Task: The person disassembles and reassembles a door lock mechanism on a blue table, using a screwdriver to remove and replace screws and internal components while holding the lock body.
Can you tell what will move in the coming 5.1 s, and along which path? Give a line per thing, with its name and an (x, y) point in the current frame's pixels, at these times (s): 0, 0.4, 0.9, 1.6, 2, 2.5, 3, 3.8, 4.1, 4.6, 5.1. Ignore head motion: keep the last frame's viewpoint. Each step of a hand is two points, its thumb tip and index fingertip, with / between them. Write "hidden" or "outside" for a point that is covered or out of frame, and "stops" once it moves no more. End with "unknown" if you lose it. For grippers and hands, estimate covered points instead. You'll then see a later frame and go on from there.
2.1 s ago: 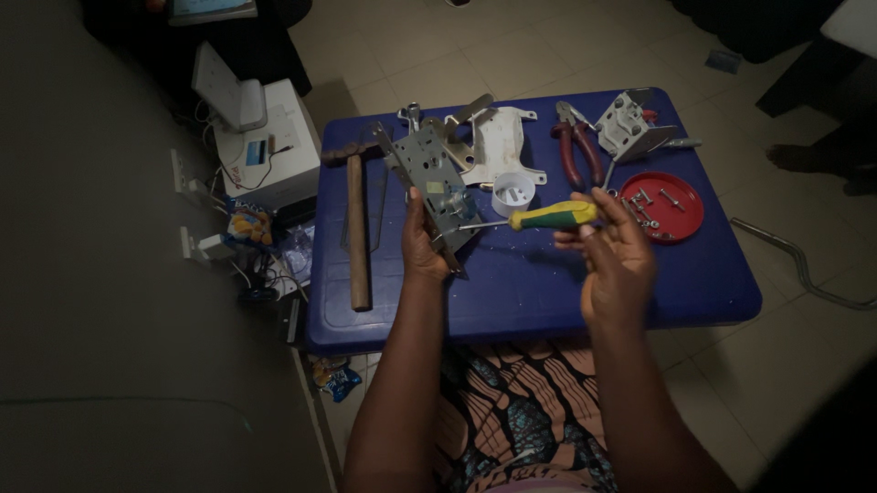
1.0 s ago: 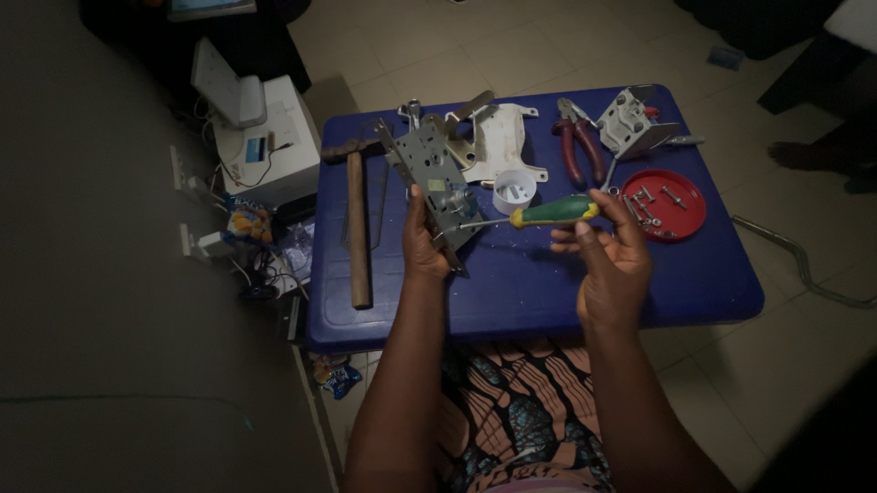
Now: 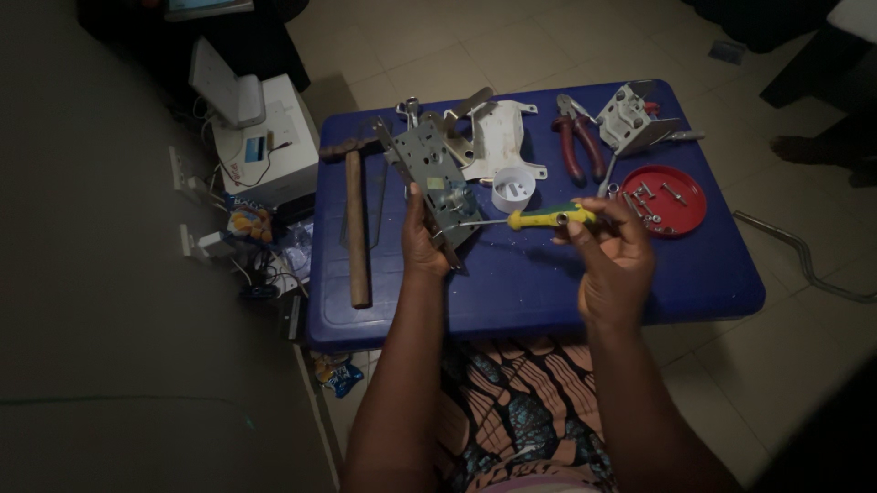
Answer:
green and yellow screwdriver: (536, 219) (537, 212) (538, 212) (533, 212) (534, 214) (539, 211) (543, 209) (537, 209) (536, 213) (537, 217) (549, 233)
small silver screw: (458, 225) (458, 225) (458, 225) (458, 225) (458, 225) (458, 225) (458, 225) (458, 225) (458, 225) (462, 224) (481, 261)
right hand: (572, 225)/(588, 200) (575, 223)/(599, 194) (576, 225)/(595, 195) (576, 226)/(600, 190) (570, 226)/(592, 196) (578, 225)/(599, 188) (587, 225)/(596, 190) (577, 225)/(600, 188) (573, 227)/(594, 196) (569, 227)/(589, 193) (593, 229)/(602, 211)

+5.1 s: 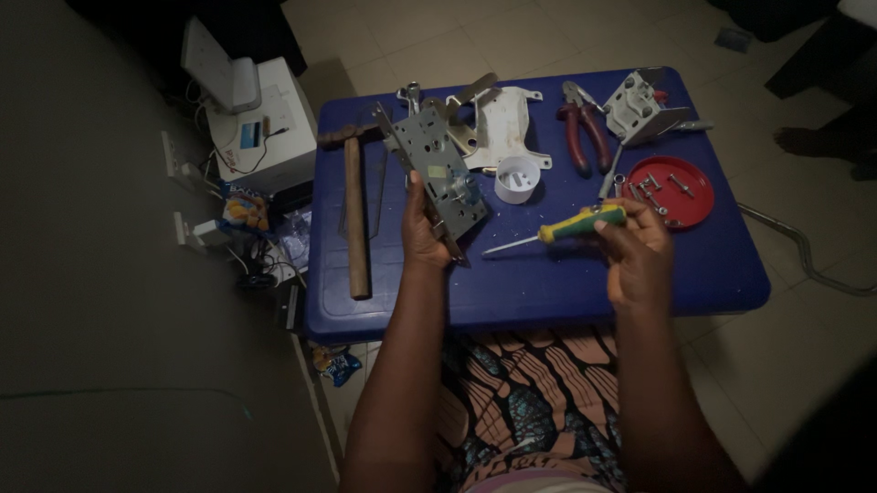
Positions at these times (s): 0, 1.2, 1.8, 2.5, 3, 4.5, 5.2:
green and yellow screwdriver: (563, 229) (569, 266) (569, 266) (569, 266) (569, 266) (559, 242) (542, 230)
small silver screw: (484, 253) hidden (479, 266) (503, 218) (535, 186) hidden hidden
left hand: (414, 176)/(437, 171) (414, 177)/(437, 171) (415, 177)/(440, 172) (415, 176)/(441, 171) (414, 175)/(439, 170) (379, 182)/(420, 148) (387, 178)/(427, 155)
right hand: (600, 222)/(610, 203) (489, 277)/(488, 259) (483, 267)/(481, 260) (507, 221)/(509, 213) (536, 200)/(539, 184) (561, 264)/(555, 235) (555, 253)/(554, 227)

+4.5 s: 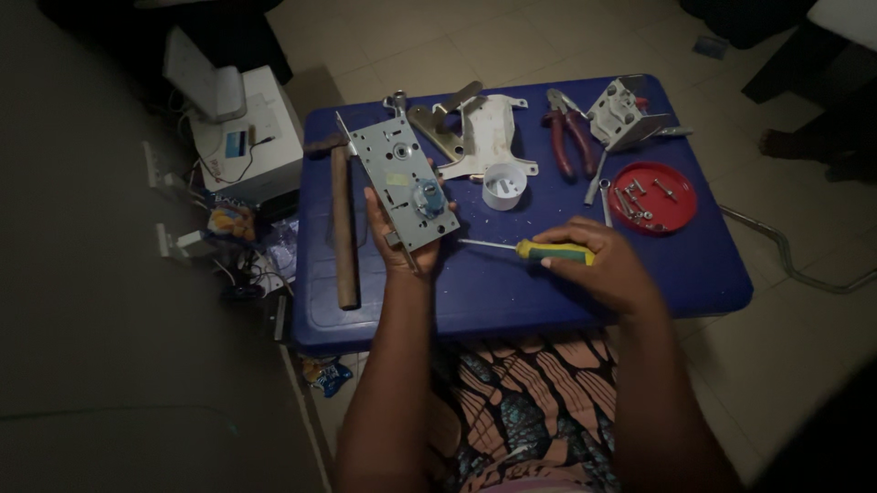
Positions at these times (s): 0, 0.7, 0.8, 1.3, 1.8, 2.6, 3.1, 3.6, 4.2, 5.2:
green and yellow screwdriver: (539, 251) (521, 239) (520, 240) (514, 239) (502, 225) (523, 230) (504, 213) (510, 218) (523, 212) (532, 212)
left hand: (362, 191)/(402, 156) (370, 186)/(410, 163) (372, 188)/(410, 166) (386, 187)/(415, 174) (383, 189)/(416, 175) (373, 189)/(408, 171) (363, 191)/(402, 166) (366, 191)/(403, 167) stops
right hand: (545, 269)/(539, 240) (539, 258)/(537, 232) (537, 258)/(535, 232) (536, 261)/(531, 232) (526, 246)/(515, 226) (527, 213)/(536, 196) (550, 218)/(562, 174) (557, 221)/(563, 189) (568, 220)/(584, 192) (574, 218)/(582, 186)

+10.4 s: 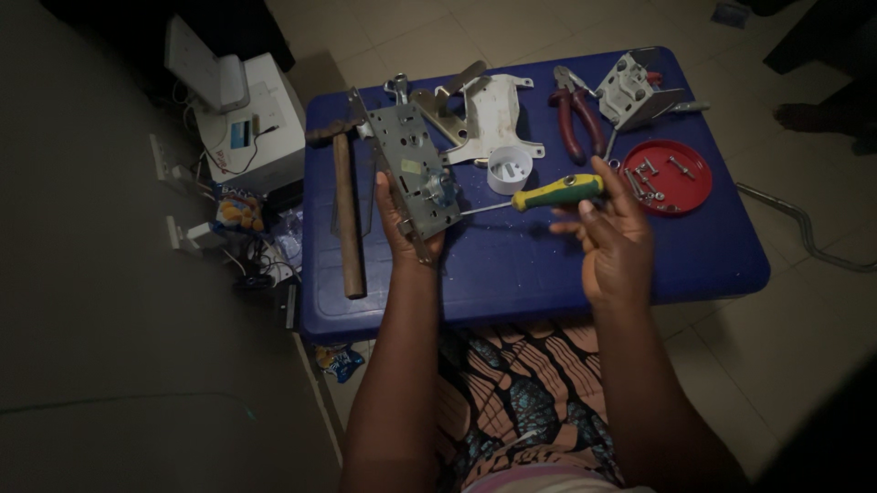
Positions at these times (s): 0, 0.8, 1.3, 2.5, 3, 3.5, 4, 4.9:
right hand: (580, 203)/(594, 163) (592, 195)/(599, 156) (585, 197)/(595, 162) (567, 214)/(600, 167) (567, 211)/(593, 166) (564, 216)/(594, 168) (566, 220)/(592, 191) (572, 210)/(594, 172)

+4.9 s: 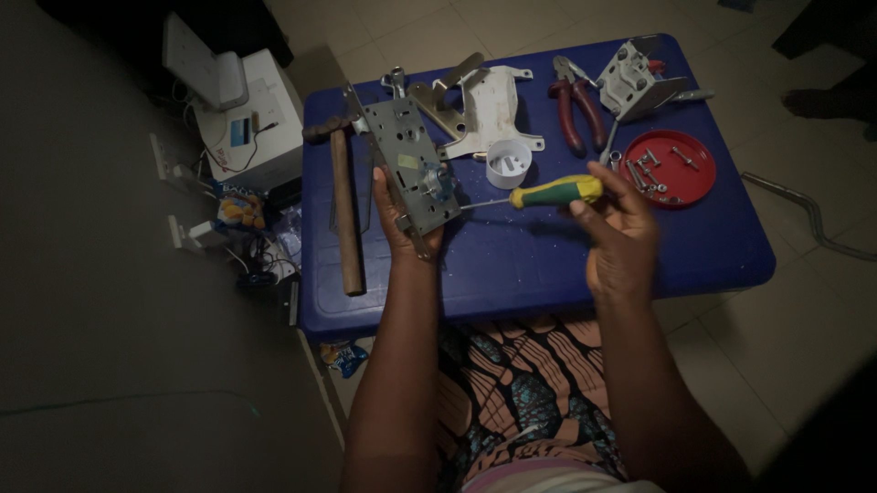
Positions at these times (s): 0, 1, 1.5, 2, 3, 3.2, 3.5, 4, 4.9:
grey metal door lock body: (410, 164) (410, 166) (409, 165) (411, 162) (410, 163) (411, 162) (410, 164) (410, 165) (429, 170)
green and yellow screwdriver: (539, 194) (578, 189) (567, 215) (555, 225) (555, 225) (555, 225) (555, 225) (555, 225) (553, 197)
small silver screw: (460, 208) (484, 203) (484, 220) (482, 219) (472, 219) (475, 206) (521, 146) hidden hidden
left hand: (374, 170)/(403, 149) (374, 173)/(404, 150) (373, 172)/(404, 147) (374, 169)/(407, 146) (373, 169)/(409, 145) (374, 170)/(407, 146) (374, 172)/(405, 148) (370, 172)/(407, 144) (394, 171)/(434, 146)
right hand: (571, 205)/(593, 166) (609, 203)/(631, 163) (601, 231)/(611, 197) (587, 239)/(597, 204) (472, 223)/(476, 212) (478, 208)/(483, 201) (524, 156)/(527, 145) (551, 220)/(558, 188) (553, 216)/(552, 184)

